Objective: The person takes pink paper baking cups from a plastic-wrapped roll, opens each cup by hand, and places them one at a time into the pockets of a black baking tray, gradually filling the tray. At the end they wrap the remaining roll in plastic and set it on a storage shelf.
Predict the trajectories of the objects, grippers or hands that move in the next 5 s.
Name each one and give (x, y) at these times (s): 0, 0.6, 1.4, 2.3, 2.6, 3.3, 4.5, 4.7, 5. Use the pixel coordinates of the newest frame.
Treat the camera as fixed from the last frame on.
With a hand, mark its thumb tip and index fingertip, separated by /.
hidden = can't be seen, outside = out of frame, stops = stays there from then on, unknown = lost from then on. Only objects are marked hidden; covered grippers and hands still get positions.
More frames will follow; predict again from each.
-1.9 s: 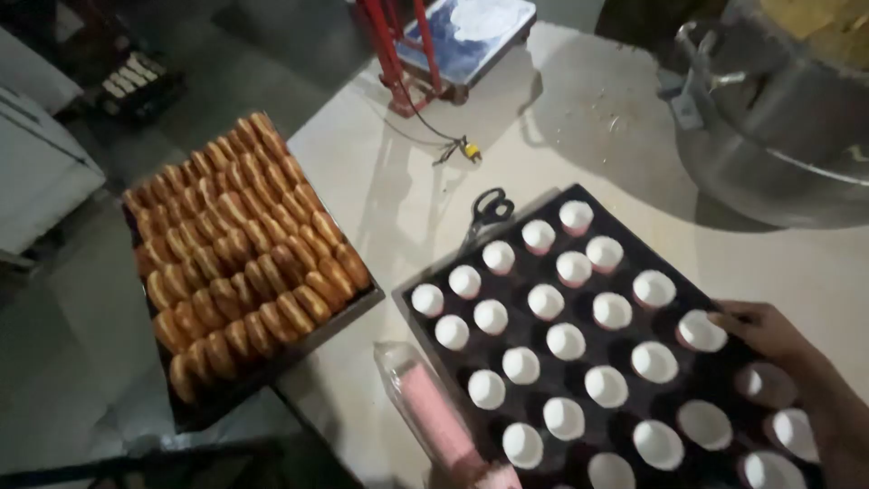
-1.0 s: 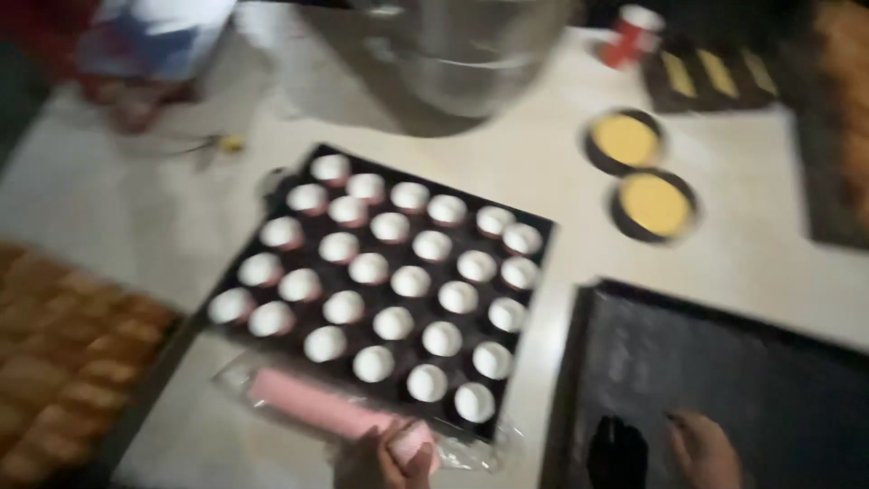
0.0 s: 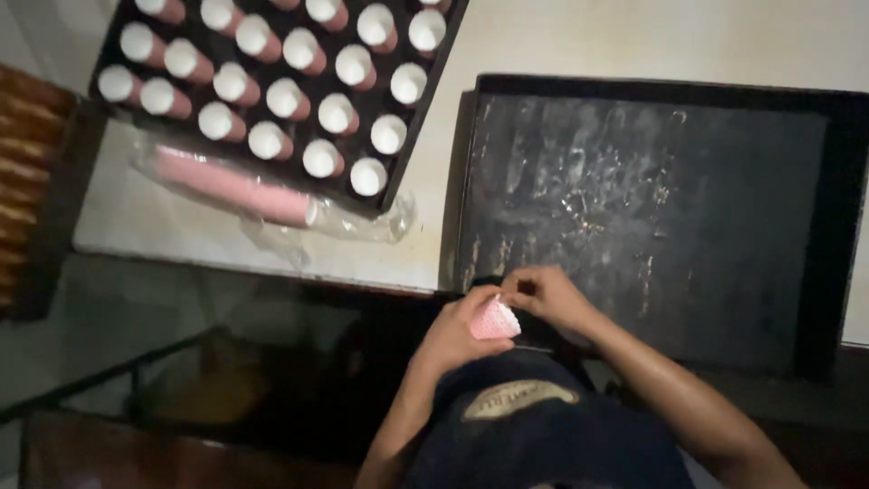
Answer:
long roll of pink baking cups: (234, 186) (234, 186) (234, 186) (234, 186) (234, 186) (234, 186) (243, 196) (229, 199) (168, 199)
clear plastic sleeve: (278, 206) (278, 206) (278, 206) (278, 206) (278, 206) (278, 206) (291, 215) (267, 217) (230, 218)
short stack of pink baking cups: (494, 321) (475, 324) (505, 309) (501, 314) (447, 294) hidden hidden hidden hidden
short stack of pink baking cups: hidden hidden hidden hidden hidden hidden hidden (290, 236) (295, 261)
pink paper baking cup: hidden (512, 299) hidden hidden (470, 330) stops
pink paper baking cup: hidden hidden hidden hidden (520, 247) (489, 273) stops
pink paper baking cup: hidden hidden hidden hidden hidden (495, 230) (384, 218) stops
left hand: (509, 346)/(499, 290) (488, 349)/(481, 297) (513, 342)/(501, 281) (499, 345)/(487, 290) (459, 324)/(444, 279) (452, 309)/(427, 261) (233, 243)/(220, 203) (222, 237)/(208, 196) (228, 262)/(195, 208)
right hand: (504, 300)/(507, 294) (527, 277)/(529, 274) (521, 289)/(523, 284) (521, 287)/(517, 278) (540, 238)/(541, 232) (508, 218)/(510, 205) (260, 246)/(258, 200) (287, 256)/(298, 214) (283, 277)/(312, 229)

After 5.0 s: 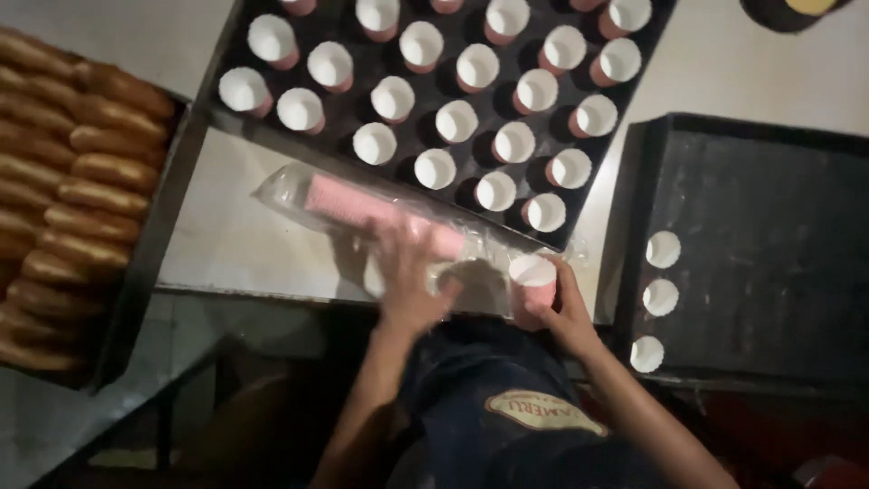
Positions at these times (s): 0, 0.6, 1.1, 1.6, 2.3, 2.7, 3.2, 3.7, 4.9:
long roll of pink baking cups: (384, 217) (468, 206) stops
clear plastic sleeve: (428, 238) (520, 231) stops
short stack of pink baking cups: (532, 288) (570, 278) (608, 363) (618, 346) (734, 354) (738, 357) (722, 334) (717, 353) (828, 340)
pink paper baking cup: hidden hidden hidden (812, 239) (841, 190) stops
left hand: (462, 288)/(444, 230) (587, 337)/(566, 270) (609, 385)/(606, 326) (626, 371)/(621, 311) (756, 378)/(722, 318) (749, 386)/(724, 322) (732, 364)/(724, 303) (734, 380)/(715, 318) (855, 366)/(807, 305)
right hand: (530, 305)/(542, 255) (584, 221)/(570, 213) (614, 333)/(619, 324) (777, 245)/(775, 238) (742, 327)/(733, 306) (750, 332)/(751, 324) (807, 143)/(815, 139) (769, 265)/(759, 266) (828, 307)/(825, 294)

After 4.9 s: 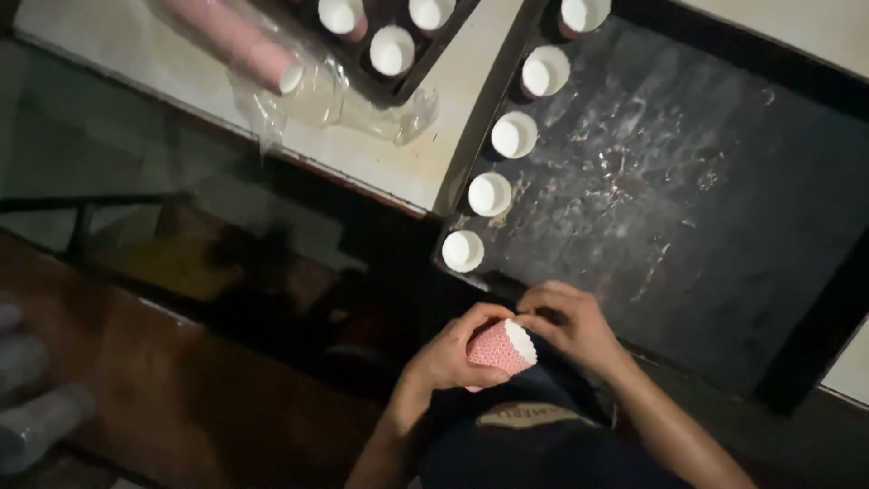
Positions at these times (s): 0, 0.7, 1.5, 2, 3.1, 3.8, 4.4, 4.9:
short stack of pink baking cups: (501, 350) (482, 344) (425, 334) (424, 323) (479, 359) (473, 334) (494, 343) (476, 332)
pink paper baking cup: hidden (543, 279) (434, 252) stops
pink paper baking cup: hidden hidden (454, 325) (466, 279) (488, 269) stops
pink paper baking cup: hidden hidden hidden hidden hidden (545, 328) (582, 299) (632, 319)
left hand: (503, 379)/(507, 314) (489, 370)/(490, 315) (428, 364)/(449, 311) (413, 361)/(451, 275) (469, 391)/(524, 301) (472, 362)/(496, 343) (472, 358)/(501, 333) (470, 360)/(509, 323)
right hand: (519, 321)/(524, 308) (565, 268)/(569, 260) (485, 321)/(489, 312) (497, 300)/(514, 287) (508, 348)/(525, 331) (527, 353)/(536, 349) (566, 321)/(583, 327) (614, 331)/(621, 330)

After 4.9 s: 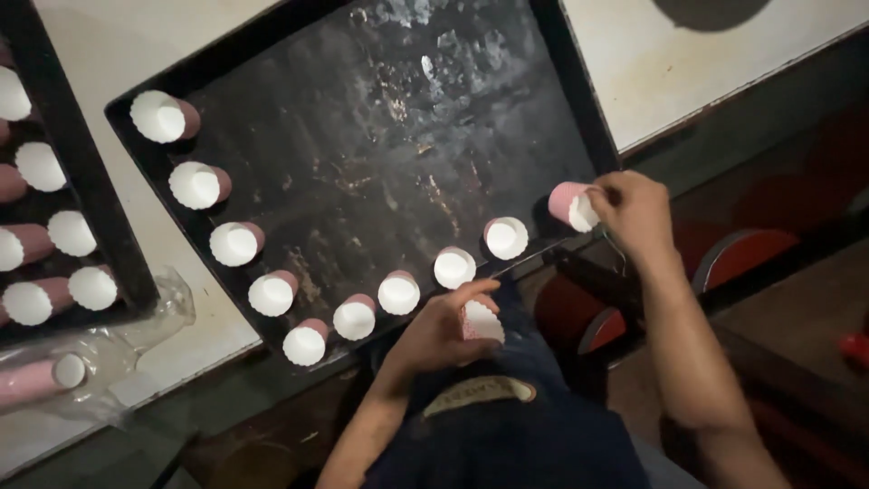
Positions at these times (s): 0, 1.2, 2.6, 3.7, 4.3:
short stack of pink baking cups: (479, 323) (483, 318) (451, 321) (394, 324) (382, 317)
pink paper baking cup: (505, 238) (505, 238) (544, 268) (569, 274) (601, 285)
pink paper baking cup: (576, 206) hidden (701, 262) stops
pink paper baking cup: hidden (617, 275) (637, 292) stops
left hand: (494, 350)/(498, 287) (497, 346)/(499, 295) (471, 346)/(459, 289) (415, 341)/(396, 290) (404, 338)/(386, 283)
right hand: (590, 194)/(595, 187) (594, 226)/(591, 222) (540, 238)/(535, 231) (582, 277)/(585, 239) (586, 293)/(595, 256)

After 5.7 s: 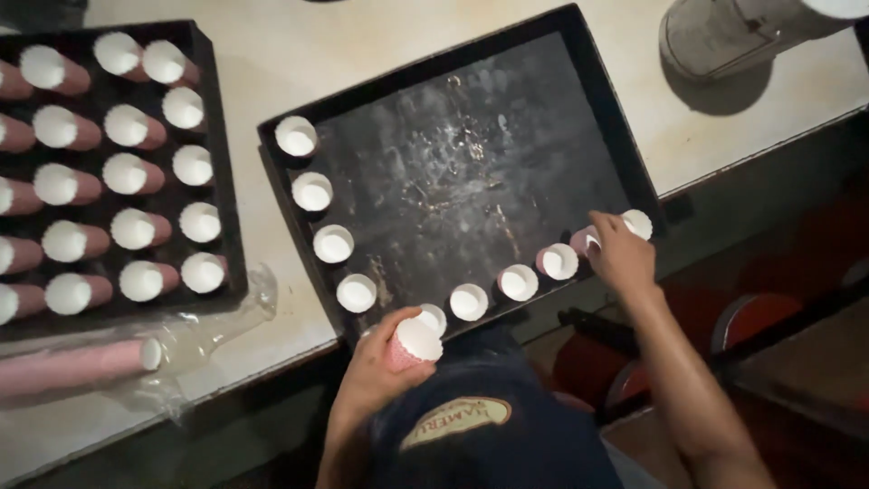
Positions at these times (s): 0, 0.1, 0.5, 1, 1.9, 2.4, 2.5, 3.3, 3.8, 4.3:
short stack of pink baking cups: (413, 345) (426, 337) (421, 345) (377, 335) (392, 327) (396, 326) (398, 326) (394, 326) (393, 327) (433, 320)
pink paper baking cup: (557, 261) (557, 261) (557, 261) (557, 261) (557, 261) (557, 261) (557, 261) (505, 262) stops
pink paper baking cup: (635, 225) (635, 225) (635, 225) (635, 225) (526, 220) (535, 229) (537, 231) (548, 235) stops
pink paper baking cup: (589, 242) (580, 242) (494, 208) (435, 184) (435, 184) (435, 184) (435, 184) (435, 184) (472, 224) (478, 224)
left hand: (432, 369)/(417, 309) (442, 373)/(425, 304) (440, 376)/(426, 314) (399, 363)/(382, 302) (412, 355)/(399, 295) (414, 356)/(401, 296) (416, 356)/(401, 294) (413, 354)/(396, 292) (412, 356)/(395, 294) (451, 351)/(425, 281)
right hand: (590, 240)/(597, 211) (592, 238)/(594, 216) (546, 212)/(549, 199) (543, 223)/(559, 223) (557, 229)/(558, 218) (563, 233)/(552, 219) (556, 244)/(555, 227) (520, 262)/(527, 252) (494, 225)/(497, 215) (445, 301)/(439, 278)

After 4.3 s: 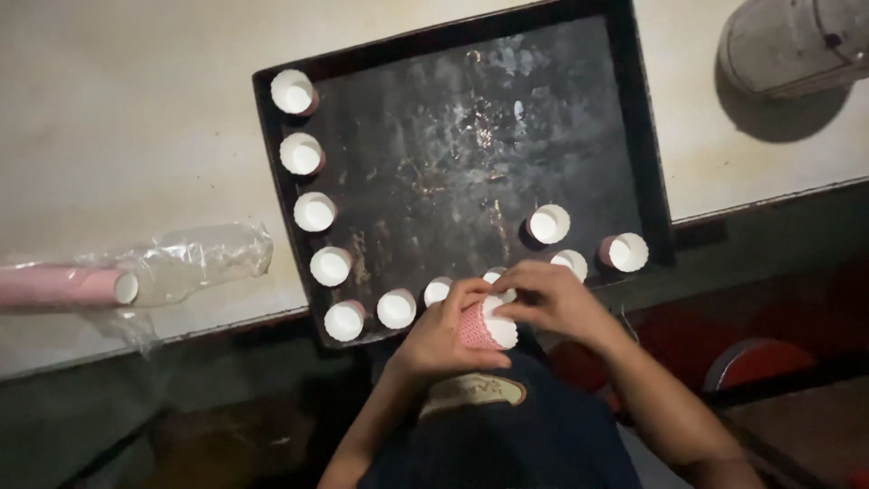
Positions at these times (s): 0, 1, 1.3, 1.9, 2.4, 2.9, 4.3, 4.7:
long roll of pink baking cups: (68, 287) (68, 287) (68, 287) (68, 287) outside outside (115, 246) (115, 246)
clear plastic sleeve: (147, 274) (147, 274) (147, 274) (147, 274) outside (45, 252) (80, 266) (80, 266)
short stack of pink baking cups: (487, 325) (437, 309) (453, 310) hidden hidden hidden hidden hidden
tall stack of pink baking cups: hidden hidden hidden hidden hidden hidden (233, 332) (292, 339)
left hand: (503, 363)/(484, 281) (445, 334)/(434, 283) (459, 336)/(451, 282) (263, 321)/(229, 304) (58, 316)/(15, 316) (53, 274)/(58, 277) (126, 276)/(86, 267) (310, 372)/(276, 306)
right hand: (503, 307)/(500, 281) (625, 203)/(631, 203) (528, 265)/(527, 236) (484, 231)/(506, 221) (150, 326)/(136, 304) (113, 297)/(102, 259) (219, 344)/(240, 279) (295, 349)/(303, 295)

